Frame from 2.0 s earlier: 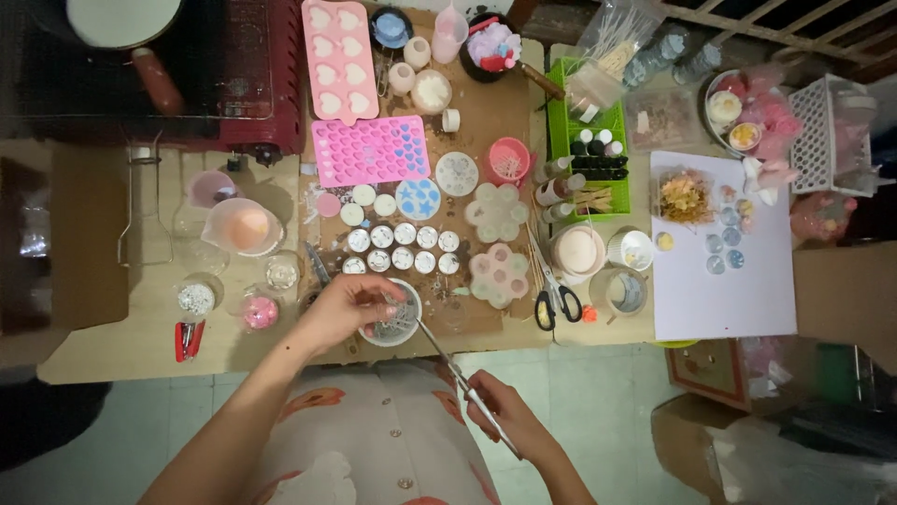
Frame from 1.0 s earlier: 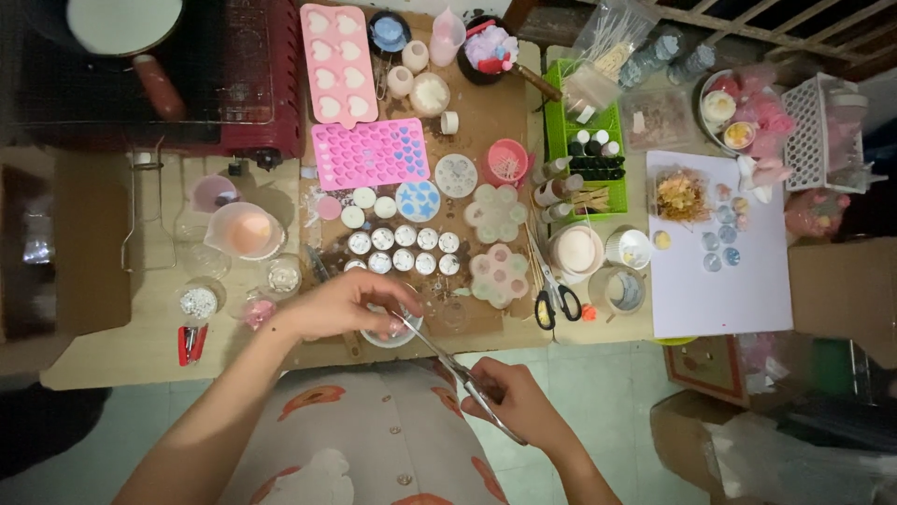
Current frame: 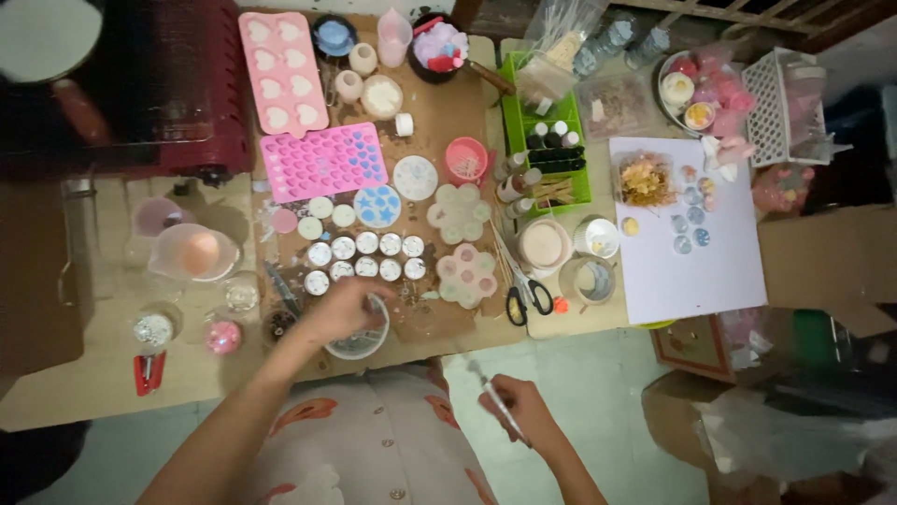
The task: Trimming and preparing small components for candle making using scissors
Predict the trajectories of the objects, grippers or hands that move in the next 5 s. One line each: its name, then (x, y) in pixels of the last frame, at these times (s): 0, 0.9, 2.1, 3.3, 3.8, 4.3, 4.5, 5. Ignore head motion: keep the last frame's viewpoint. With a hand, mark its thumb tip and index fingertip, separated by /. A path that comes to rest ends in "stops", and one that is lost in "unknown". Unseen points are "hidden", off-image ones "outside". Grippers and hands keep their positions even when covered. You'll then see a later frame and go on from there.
silver metal scissors: (489, 390) (517, 280) (523, 272) stops
short white wick with metal base: (379, 302) (393, 272) (381, 268) hidden hidden hidden hidden hidden
short white wick: hidden hidden hidden hidden hidden hidden (392, 268) (383, 307)
left hand: (379, 325)/(401, 301) (397, 274)/(393, 264) (383, 273)/(378, 269) (406, 281)/(402, 278) (277, 323)/(272, 323) (286, 318)/(289, 319) (293, 312)/(292, 309) (352, 307)/(367, 301)
right hand: (480, 398)/(489, 406) (520, 306)/(541, 308) (408, 300)/(406, 290) (434, 285)/(432, 278) (400, 261)/(397, 251) (402, 270)/(405, 256) (396, 280)/(397, 269) (400, 320)/(402, 313)

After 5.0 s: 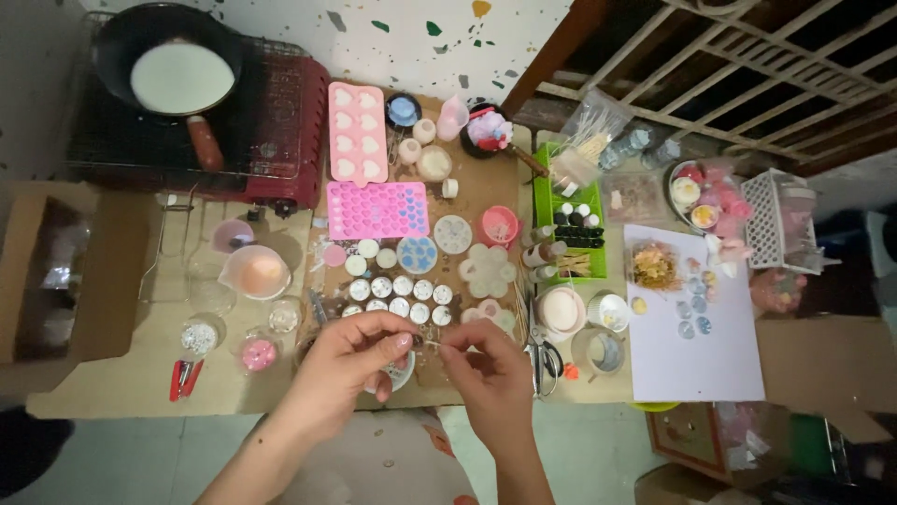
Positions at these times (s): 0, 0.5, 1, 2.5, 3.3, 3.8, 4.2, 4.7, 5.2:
short white wick: (430, 342) (432, 354) (425, 352) (467, 368) (531, 362) (538, 367) (545, 378) stops
small round metal wick tab: (418, 339) (426, 351) (420, 352) (458, 368) (523, 357) (538, 369) (547, 381) stops
left hand: (403, 339)/(415, 336) (413, 347)/(424, 343) (412, 357)/(429, 340) (446, 374)/(459, 354) (514, 364)/(504, 327) (526, 380)/(511, 323) (532, 389)/(520, 331) (532, 392)/(516, 335) (543, 396)/(548, 368)
right hand: (444, 357)/(447, 350) (440, 364)/(441, 356) (436, 366)/(437, 358) (463, 378)/(470, 377) (525, 377)/(543, 363) (544, 374)/(547, 366) (546, 380)/(550, 371) (541, 386)/(549, 372) (555, 383)/(553, 379)

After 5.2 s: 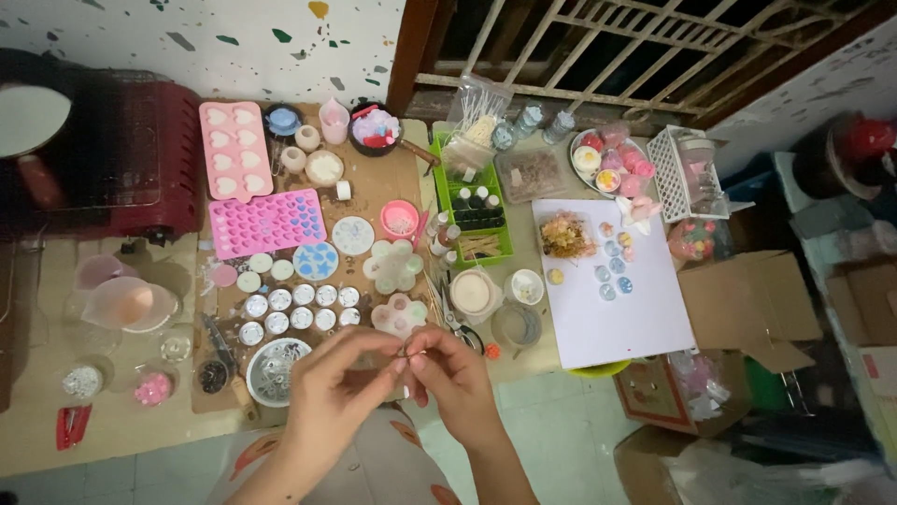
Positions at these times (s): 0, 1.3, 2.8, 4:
silver metal scissors: (448, 317) (453, 316) (412, 443) (411, 466)
short white wick: (404, 352) (372, 380) (366, 432) (353, 454)
small round metal wick tab: (401, 353) (359, 387) (350, 432) (336, 459)
left hand: (395, 374)/(395, 345) (350, 394)/(347, 383) (337, 422)/(316, 371) (329, 455)/(307, 388)
right hand: (413, 360)/(411, 356) (453, 355)/(466, 341) (437, 440)/(434, 432) (449, 457)/(436, 447)

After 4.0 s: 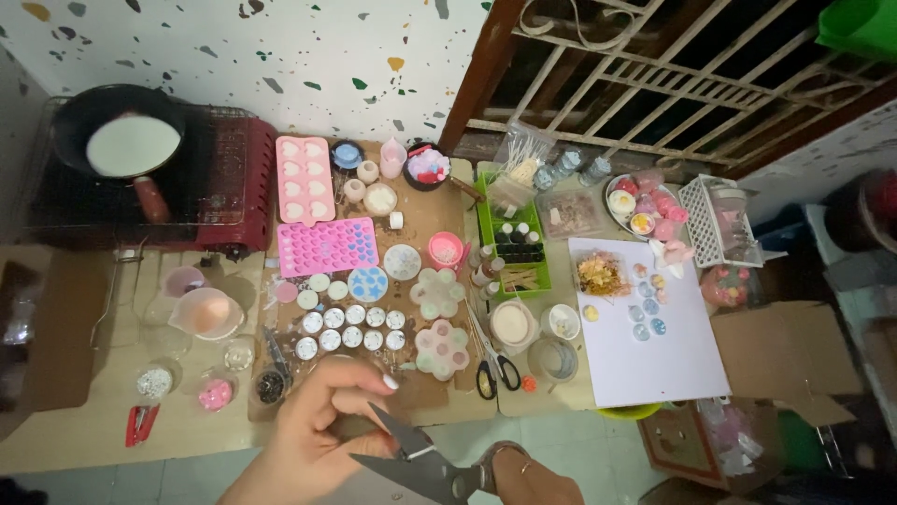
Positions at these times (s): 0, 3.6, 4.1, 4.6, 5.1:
silver metal scissors: (455, 483) hidden hidden (462, 497) (491, 361)
left hand: (396, 451)/(382, 386) (400, 490)/(409, 478) (412, 502)/(407, 494) (423, 479)/(410, 467) (381, 349)/(384, 332)

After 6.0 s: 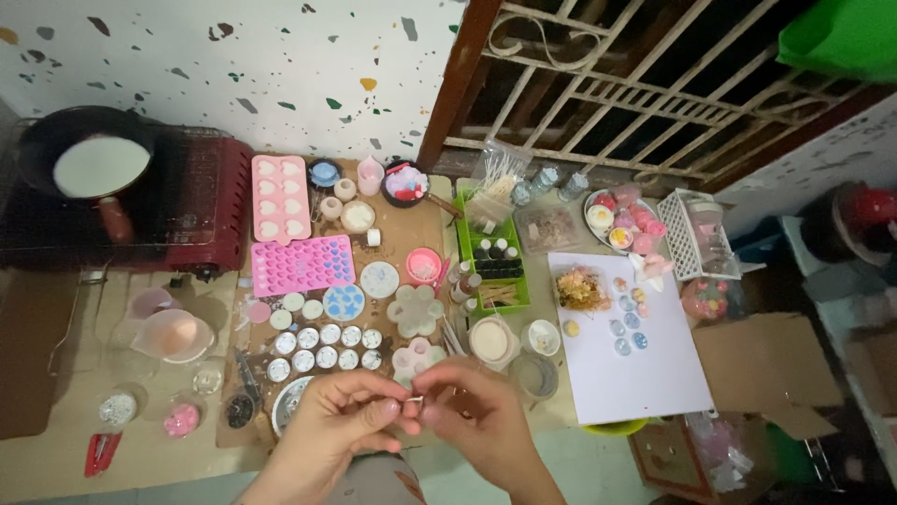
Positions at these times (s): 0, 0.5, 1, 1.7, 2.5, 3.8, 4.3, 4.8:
silver metal scissors: (458, 352) (458, 352) (458, 352) (458, 352) (458, 352) (458, 352) (458, 352) (466, 369)
short white wick: (415, 400) (421, 403) (423, 383) (415, 411) (417, 436) (426, 440) (425, 434) (401, 394)
small round metal wick tab: (404, 403) (409, 376) (419, 379) (412, 409) (414, 435) (423, 441) (420, 435) (399, 394)
left hand: (393, 409)/(404, 397) (393, 384)/(407, 368) (399, 396)/(413, 374) (404, 414)/(410, 404) (406, 435)/(411, 429) (413, 439)/(425, 437) (411, 438)/(418, 394) (388, 396)/(394, 381)
right hand: (423, 415)/(418, 388) (431, 416)/(438, 404) (422, 403)/(427, 393) (416, 427)/(421, 413) (426, 446)/(437, 425) (440, 439)/(436, 444) (426, 445)/(428, 440) (471, 410)/(481, 390)

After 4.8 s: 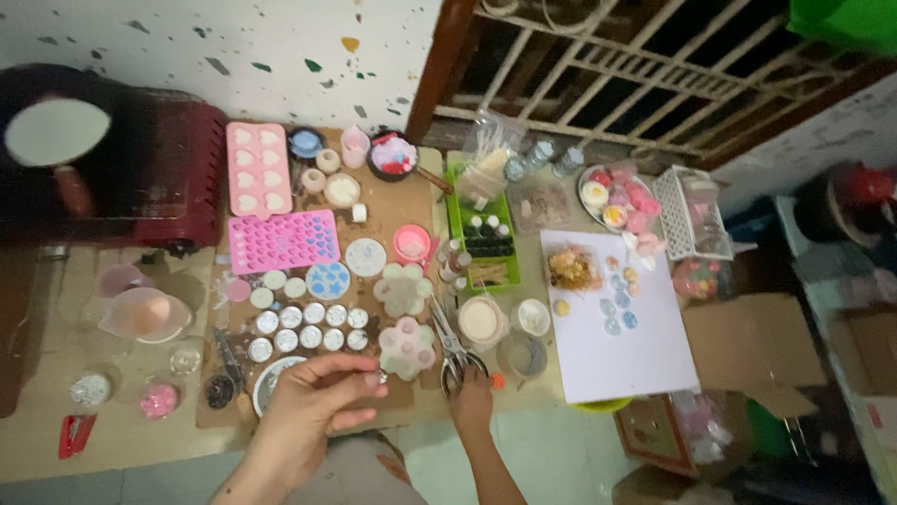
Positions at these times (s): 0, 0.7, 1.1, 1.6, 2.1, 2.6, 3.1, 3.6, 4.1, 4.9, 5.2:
silver metal scissors: (453, 346) (470, 380) (443, 391) (444, 387) (445, 386) (440, 393) (439, 403) (438, 410) (447, 411) (447, 410) (468, 406)
short white wick: (383, 376) (377, 336) (397, 363) (422, 363) (419, 357) (413, 349) (407, 356) (397, 355) (391, 361) (397, 360) (395, 350)
small round metal wick tab: (381, 376) (373, 335) (393, 364) (406, 357) (404, 352) (401, 347) (395, 353) (386, 354) (382, 360) (389, 359) (392, 349)
left hand: (369, 378)/(375, 363) (363, 343)/(339, 303) (389, 377)/(357, 318) (391, 383)/(366, 308) (386, 378)/(368, 312) (386, 372)/(370, 312) (379, 383)/(373, 320) (373, 387)/(370, 324) (372, 391)/(372, 330) (381, 388)/(382, 333) (379, 368)/(382, 318)
right hand: (458, 386)/(468, 366) (459, 428)/(491, 391) (400, 433)/(456, 400) (413, 426)/(457, 405) (419, 430)/(452, 405) (415, 437)/(444, 402) (424, 446)/(446, 415) (423, 450)/(455, 425) (471, 459)/(476, 423) (469, 455)/(473, 432) (453, 447)/(470, 401)

